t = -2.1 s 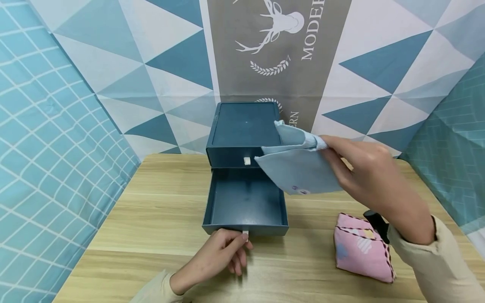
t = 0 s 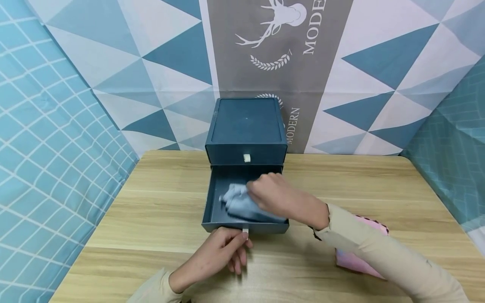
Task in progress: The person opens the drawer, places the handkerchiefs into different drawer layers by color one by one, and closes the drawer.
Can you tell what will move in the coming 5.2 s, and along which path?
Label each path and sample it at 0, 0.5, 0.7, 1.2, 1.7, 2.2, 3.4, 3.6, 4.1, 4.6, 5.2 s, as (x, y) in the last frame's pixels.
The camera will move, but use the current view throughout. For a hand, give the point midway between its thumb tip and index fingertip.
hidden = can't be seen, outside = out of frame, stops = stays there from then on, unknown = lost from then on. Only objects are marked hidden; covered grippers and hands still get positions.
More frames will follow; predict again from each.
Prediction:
light blue folded handkerchief: (246, 204) (244, 191) (242, 193) (244, 194) (261, 186) (261, 186) (261, 186) (261, 186) (261, 186) (261, 186) hidden
dark teal drawer with white tab: (246, 200) (246, 201) (246, 201) (246, 201) (245, 201) (247, 201) (251, 195) (248, 192) (249, 188) (248, 182) (249, 174)
left hand: (246, 245) (247, 244) (247, 244) (247, 244) (246, 245) (248, 245) (249, 229) (247, 222) (248, 213) (248, 199) (249, 182)
right hand: (248, 195) (233, 209) (232, 218) (234, 211) (248, 160) (269, 143) stops

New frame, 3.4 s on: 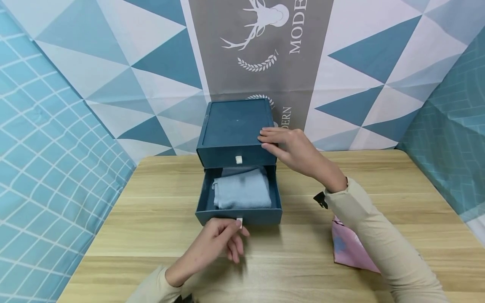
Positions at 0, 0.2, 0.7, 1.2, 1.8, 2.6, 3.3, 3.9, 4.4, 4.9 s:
dark teal drawer with white tab: (239, 196) (238, 193) (239, 190) (239, 183) (240, 175) stops
left hand: (242, 230) (239, 224) (241, 214) (241, 201) (242, 183) (237, 199) (245, 199) (244, 205) (243, 211) (242, 219)

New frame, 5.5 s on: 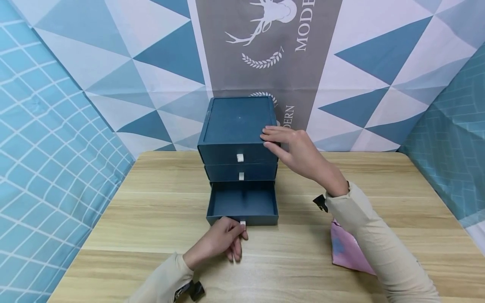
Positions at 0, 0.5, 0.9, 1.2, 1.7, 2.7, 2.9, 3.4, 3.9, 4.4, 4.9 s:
pink patterned handkerchief: (350, 250) (350, 250) (350, 250) (350, 250) (350, 250) (350, 250) (350, 250) (350, 250) (350, 250) (350, 250) (359, 239)
dark teal drawer with white tab: (242, 205) (242, 212) (241, 216) stops
left hand: (242, 237) (240, 252) (239, 262) (239, 263) (241, 264) (238, 266) (240, 265) (240, 266) (239, 267) (241, 269) (241, 265)

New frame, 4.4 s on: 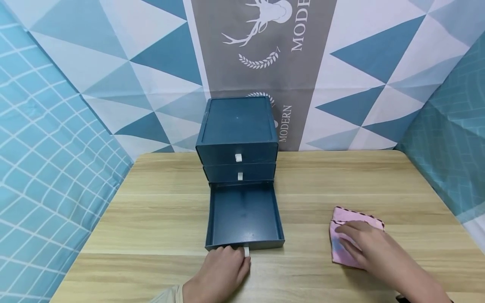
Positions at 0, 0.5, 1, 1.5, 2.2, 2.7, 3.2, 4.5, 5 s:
pink patterned handkerchief: (355, 236) (357, 236) (358, 232) (354, 226) (353, 230) (338, 217) (331, 208) (285, 185) (258, 185)
right hand: (337, 241) (337, 264) (339, 264) (338, 249) (358, 225) (353, 213) (345, 202) (298, 178) (265, 178)

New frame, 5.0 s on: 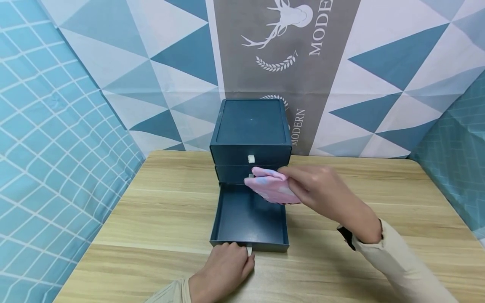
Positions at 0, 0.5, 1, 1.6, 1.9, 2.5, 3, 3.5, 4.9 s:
pink patterned handkerchief: (274, 187) (259, 201) (245, 205) (254, 205) (254, 207) (258, 209) stops
left hand: (243, 268) (244, 267) (243, 267) (243, 267) (243, 267) (244, 267) (243, 266) (244, 266) (242, 244)
right hand: (279, 180) (258, 192) (237, 209) (241, 223) (241, 231) (256, 175) (277, 144) (277, 142) unknown

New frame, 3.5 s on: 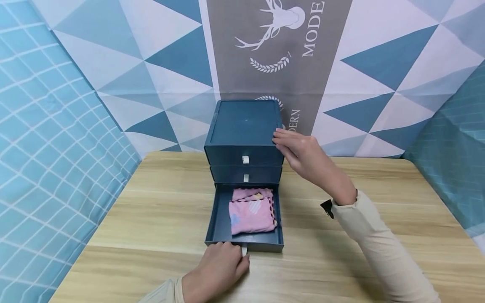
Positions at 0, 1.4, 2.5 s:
dark teal drawer with white tab: (245, 219) (246, 211) (246, 196)
left hand: (239, 266) (237, 244) (241, 215)

